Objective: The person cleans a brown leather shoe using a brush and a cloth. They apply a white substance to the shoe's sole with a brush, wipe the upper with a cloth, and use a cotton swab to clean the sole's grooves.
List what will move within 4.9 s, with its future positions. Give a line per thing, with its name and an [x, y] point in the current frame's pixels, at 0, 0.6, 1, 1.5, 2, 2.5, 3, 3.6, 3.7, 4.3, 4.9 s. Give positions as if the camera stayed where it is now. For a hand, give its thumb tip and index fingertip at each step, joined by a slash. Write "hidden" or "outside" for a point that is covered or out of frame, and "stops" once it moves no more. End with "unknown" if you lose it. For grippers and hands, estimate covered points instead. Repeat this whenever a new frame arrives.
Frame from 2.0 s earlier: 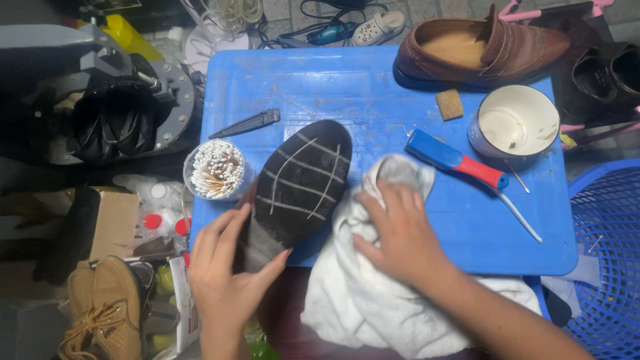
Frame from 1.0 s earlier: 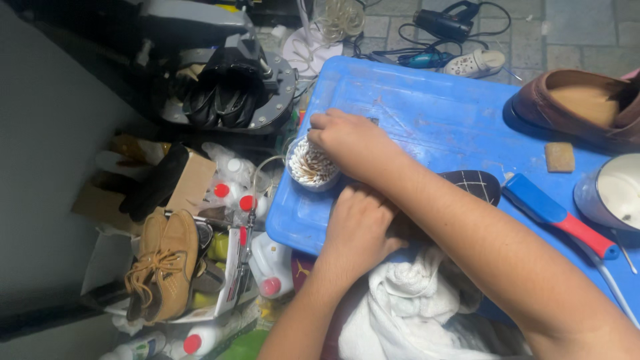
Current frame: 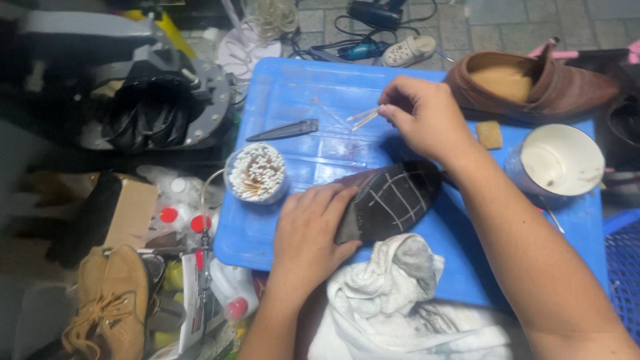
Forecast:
brown shoe with grid-patterned black sole: [368, 208] [366, 198] [366, 187] [363, 187] [363, 186] [364, 185] [364, 186] stops
cotton swab: [366, 119] [424, 154] [408, 213] [420, 225] [417, 222] [406, 210] [401, 202] [390, 193] [386, 189] [368, 177] [381, 159]
cotton swab: [364, 114] [411, 126] stops
left hand: [357, 248]/[353, 188] [363, 234]/[349, 171] [386, 224]/[357, 158] [384, 223]/[353, 162] [383, 222]/[352, 161] [384, 222]/[354, 160] [384, 222]/[353, 158] [381, 222]/[353, 159] [381, 222]/[353, 159] [379, 222]/[355, 162] [382, 225]/[352, 167]
right hand: [380, 112]/[384, 103] [449, 156]/[458, 153] [425, 225]/[436, 227] [423, 228]/[424, 219] [417, 224]/[419, 216] [408, 215]/[412, 212] [405, 209]/[411, 206] [395, 204]/[402, 199] [393, 202]/[400, 197] [376, 193]/[383, 185] [388, 159]/[390, 160]

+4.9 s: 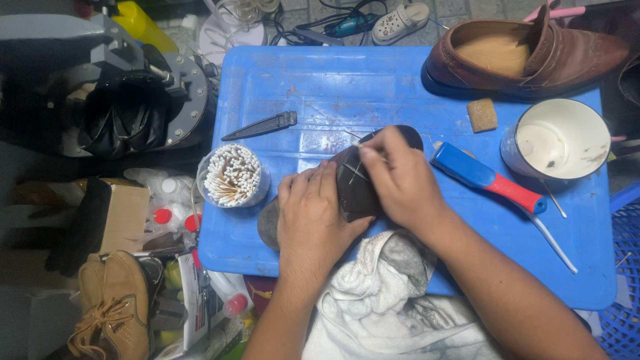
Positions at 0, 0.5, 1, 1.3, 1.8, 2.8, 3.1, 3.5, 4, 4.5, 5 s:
brown shoe with grid-patterned black sole: [344, 186] [347, 188] [348, 191] [394, 203] [356, 200] [352, 192] stops
cotton swab: [363, 148] [401, 140] [442, 114] [442, 136] stops
cotton swab: [353, 134] [353, 134] hidden hidden hidden [438, 211] [432, 211] [424, 206] [422, 204] [413, 192] [402, 182]
left hand: [369, 222]/[330, 162] [370, 223]/[334, 164] [370, 228]/[335, 168] [413, 230]/[385, 174] [379, 235]/[345, 172] [375, 229]/[342, 159] stops
right hand: [367, 150]/[371, 150] [409, 145]/[410, 140] [444, 115]/[449, 91] [361, 151]/[361, 137] [374, 137]/[375, 123] [429, 217]/[432, 209] [423, 218]/[425, 210] [418, 212]/[423, 206] [415, 204]/[417, 203] [409, 197]/[414, 194] [402, 188]/[409, 185]

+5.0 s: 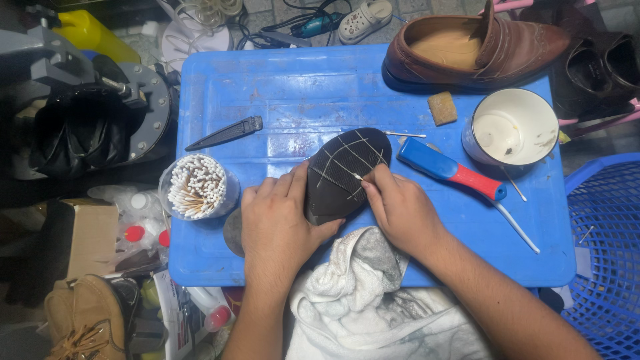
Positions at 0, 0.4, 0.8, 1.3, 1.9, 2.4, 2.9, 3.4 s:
cotton swab: [363, 180] [347, 169] [333, 158] [325, 151] [395, 90] [394, 108] [385, 129] [385, 129]
left hand: [339, 228]/[302, 162] [339, 226]/[302, 161] [339, 226]/[300, 161] [337, 226]/[299, 160] [336, 225]/[301, 161] [338, 225]/[300, 164] [339, 217]/[310, 177] [330, 203]/[310, 177]
right hand: [366, 185]/[373, 182] [349, 173]/[360, 171] [337, 165]/[347, 164] [328, 157]/[338, 152] [402, 94]/[406, 91] [400, 106]/[407, 104] [235, 179]/[217, 162] [220, 176]/[214, 174]

